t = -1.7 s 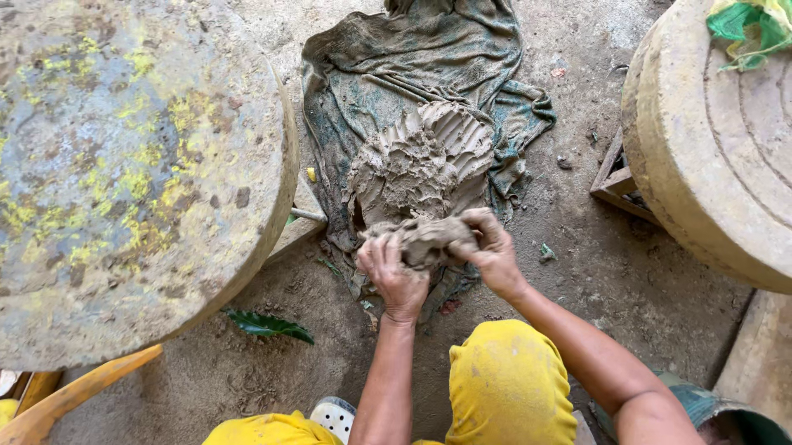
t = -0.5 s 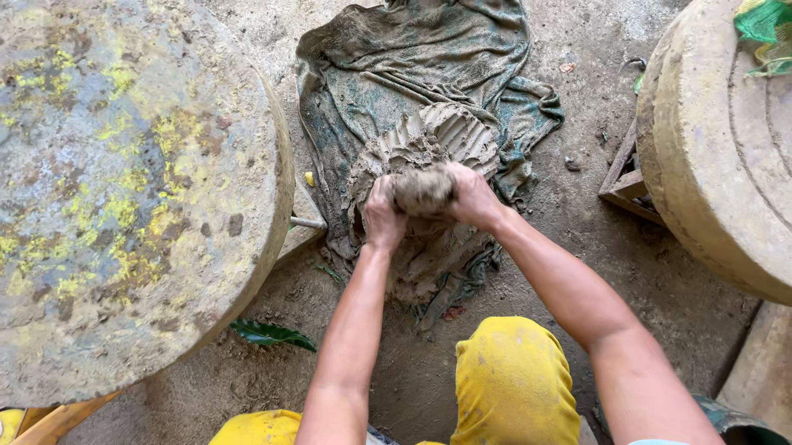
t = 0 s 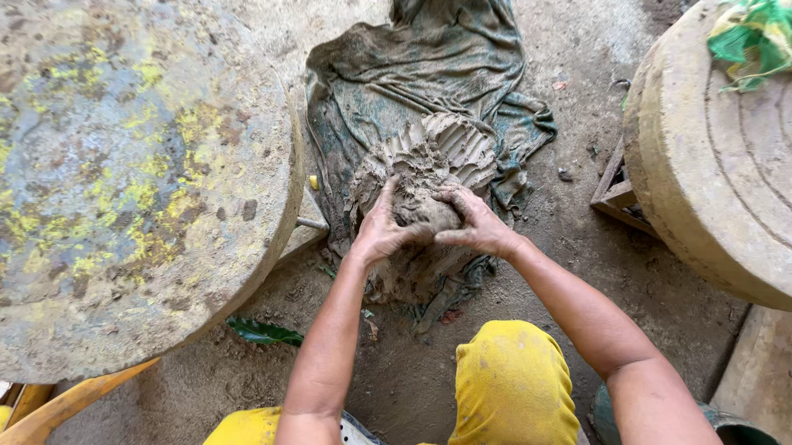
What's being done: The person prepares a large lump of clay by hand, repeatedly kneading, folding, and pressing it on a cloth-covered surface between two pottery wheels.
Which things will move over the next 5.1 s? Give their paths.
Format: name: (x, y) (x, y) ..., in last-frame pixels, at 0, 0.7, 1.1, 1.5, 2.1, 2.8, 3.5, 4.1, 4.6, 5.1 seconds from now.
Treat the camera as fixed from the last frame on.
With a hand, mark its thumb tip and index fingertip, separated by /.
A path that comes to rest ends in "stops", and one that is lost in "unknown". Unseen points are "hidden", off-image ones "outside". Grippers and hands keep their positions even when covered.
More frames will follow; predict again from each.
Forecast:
lump of grey-brown clay: (428, 220) (423, 187) (426, 223) (420, 188) (424, 208) (424, 218) (428, 215) (414, 187) (430, 225) (420, 192)
left hand: (428, 237)/(394, 182) (418, 207)/(392, 168) (394, 232)/(402, 202) (408, 221)/(387, 172) (388, 218)/(408, 188) (413, 240)/(414, 187) (416, 240)/(400, 178) (393, 187)/(391, 176) (401, 228)/(418, 198) (398, 197)/(392, 161)
right hand: (438, 243)/(436, 194) (440, 197)/(438, 167) (437, 233)/(440, 199) (445, 209)/(445, 175) (445, 214)/(438, 184) (440, 236)/(433, 189) (439, 244)/(437, 188) (440, 181)/(432, 170) (441, 240)/(429, 203) (436, 178)/(430, 171)

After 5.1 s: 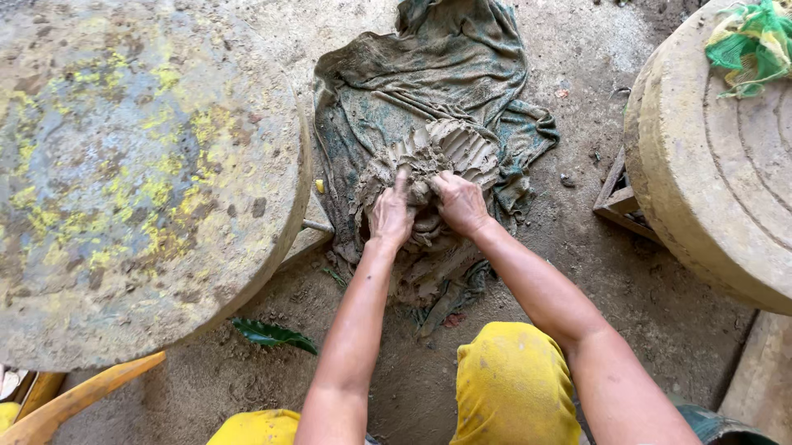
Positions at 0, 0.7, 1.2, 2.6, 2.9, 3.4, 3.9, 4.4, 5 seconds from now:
lump of grey-brown clay: (423, 205) (417, 213) (452, 247) (427, 204) (438, 237) (430, 208) (441, 228) (429, 208) (427, 210)
left hand: (401, 211)/(396, 175) (399, 213)/(378, 200) (437, 239)/(424, 223) (407, 216)/(402, 181) (430, 260)/(420, 211) (404, 207)/(409, 190) (416, 230)/(427, 206) (422, 207)/(376, 167) (418, 209)/(390, 201)
right hand: (439, 192)/(434, 185) (432, 204)/(436, 189) (476, 266)/(478, 254) (459, 207)/(453, 174) (445, 266)/(456, 218) (457, 205)/(454, 180) (450, 247)/(443, 200) (460, 199)/(456, 175) (448, 206)/(460, 177)

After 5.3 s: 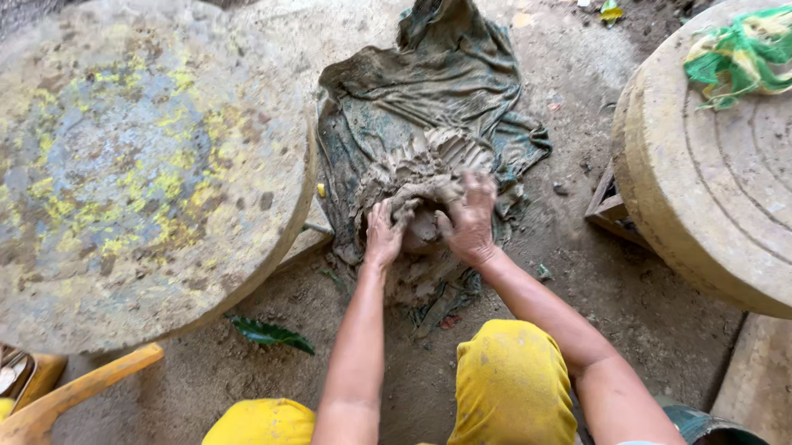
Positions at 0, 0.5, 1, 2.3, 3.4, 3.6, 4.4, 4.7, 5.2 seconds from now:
lump of grey-brown clay: (423, 210) (412, 213) (426, 211) (454, 240) (418, 212) (416, 199) (419, 202) (421, 206) (421, 210)
left hand: (413, 214)/(382, 197) (403, 207)/(385, 196) (406, 209)/(389, 197) (434, 239)/(424, 216) (418, 226)/(394, 193) (390, 202)/(381, 178) (412, 201)/(400, 184) (421, 229)/(399, 196) (395, 209)/(403, 187)
right hand: (439, 211)/(440, 177) (417, 217)/(413, 192) (427, 264)/(428, 232) (457, 259)/(472, 227) (442, 217)/(438, 186) (444, 197)/(440, 175) (446, 195)/(440, 182) (442, 227)/(444, 189) (438, 205)/(433, 185)

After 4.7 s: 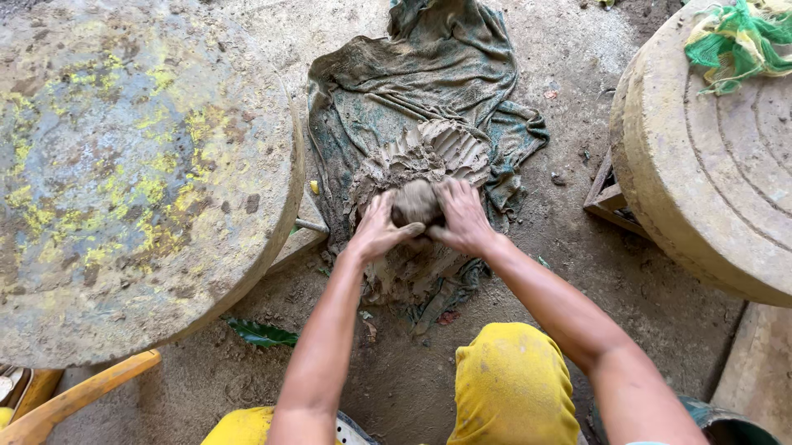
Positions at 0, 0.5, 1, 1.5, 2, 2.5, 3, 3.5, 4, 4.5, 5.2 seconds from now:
left hand: (416, 231)/(393, 198) (391, 211)/(398, 188) (407, 213)/(400, 185) (403, 203)/(403, 188) (390, 229)/(337, 210) (402, 209)/(378, 201) (418, 238)/(371, 217) (396, 203)/(374, 198) (394, 206)/(373, 199) (417, 241)/(374, 212) (427, 239)/(371, 218)
right hand: (438, 228)/(439, 189) (433, 206)/(429, 185) (431, 231)/(433, 196) (426, 192)/(428, 184) (427, 211)/(435, 185) (432, 222)/(467, 174) (434, 203)/(447, 190) (423, 242)/(431, 210) (419, 264)/(415, 236) (466, 204)/(474, 182) (427, 221)/(456, 177)

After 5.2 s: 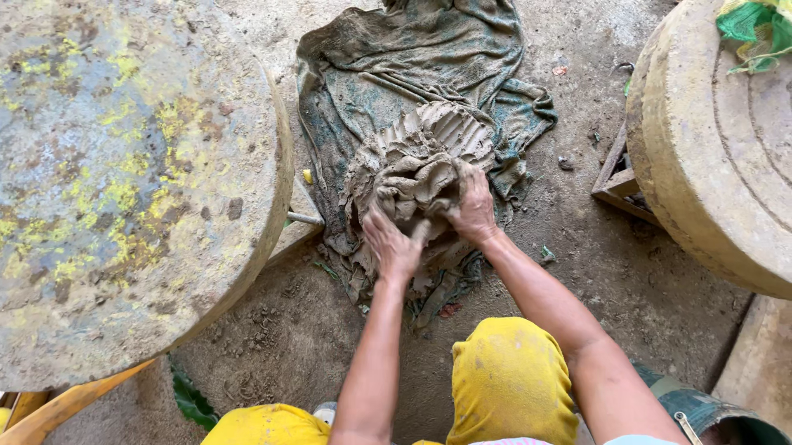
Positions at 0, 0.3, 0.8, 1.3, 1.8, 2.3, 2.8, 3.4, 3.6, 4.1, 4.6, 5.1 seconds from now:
lump of grey-brown clay: (418, 193) (409, 191) (410, 200) (403, 213) (410, 208) (413, 223) (408, 249) stops
left hand: (428, 225)/(369, 204) (429, 224)/(369, 203) (404, 217)/(358, 193) (400, 243)/(368, 226) (413, 242)/(376, 216) (418, 249)/(399, 217) (406, 202)/(407, 188) (411, 208)/(408, 189) (407, 209)/(411, 196) (400, 205)/(403, 195) (418, 213)/(419, 195) (460, 241)/(459, 206)
right hand: (428, 206)/(459, 158) (446, 192)/(463, 156) (436, 229)/(421, 211) (423, 230)/(432, 214) (425, 240)/(429, 229) (441, 230)/(436, 218) (427, 234)/(412, 214) (463, 214)/(405, 214) (461, 213)/(412, 214) (443, 223)/(434, 200) (457, 206)/(455, 175) (486, 216)/(457, 172)

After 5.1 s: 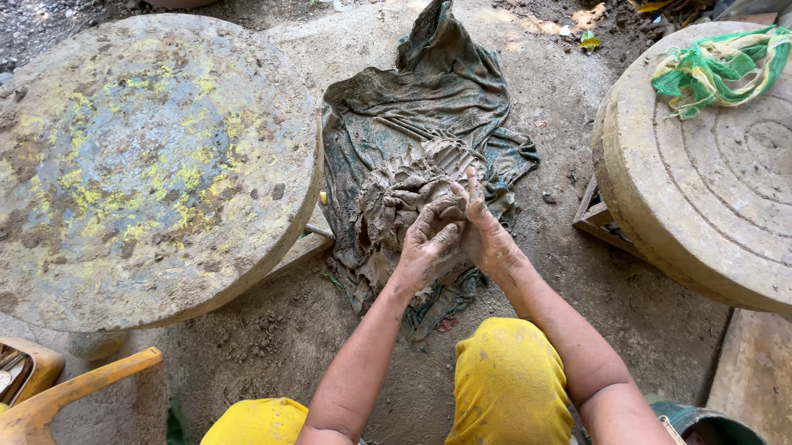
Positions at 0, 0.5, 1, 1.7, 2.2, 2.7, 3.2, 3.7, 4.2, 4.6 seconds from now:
left hand: (456, 231)/(455, 204) (448, 227)/(445, 216) (431, 218)/(437, 208) (419, 213)/(431, 207) (422, 221)/(407, 196) (428, 237)/(401, 188) (394, 191)/(396, 190) (422, 239)/(401, 199) (406, 222)/(392, 195) (425, 243)/(370, 223)
right hand: (476, 206)/(453, 187) (452, 210)/(496, 159) (438, 222)/(437, 199) (430, 230)/(426, 199) (456, 183)/(445, 182) (444, 207)/(454, 185) (433, 245)/(453, 188) (452, 212)/(453, 188) (453, 223)/(454, 197) (452, 214)/(457, 195)

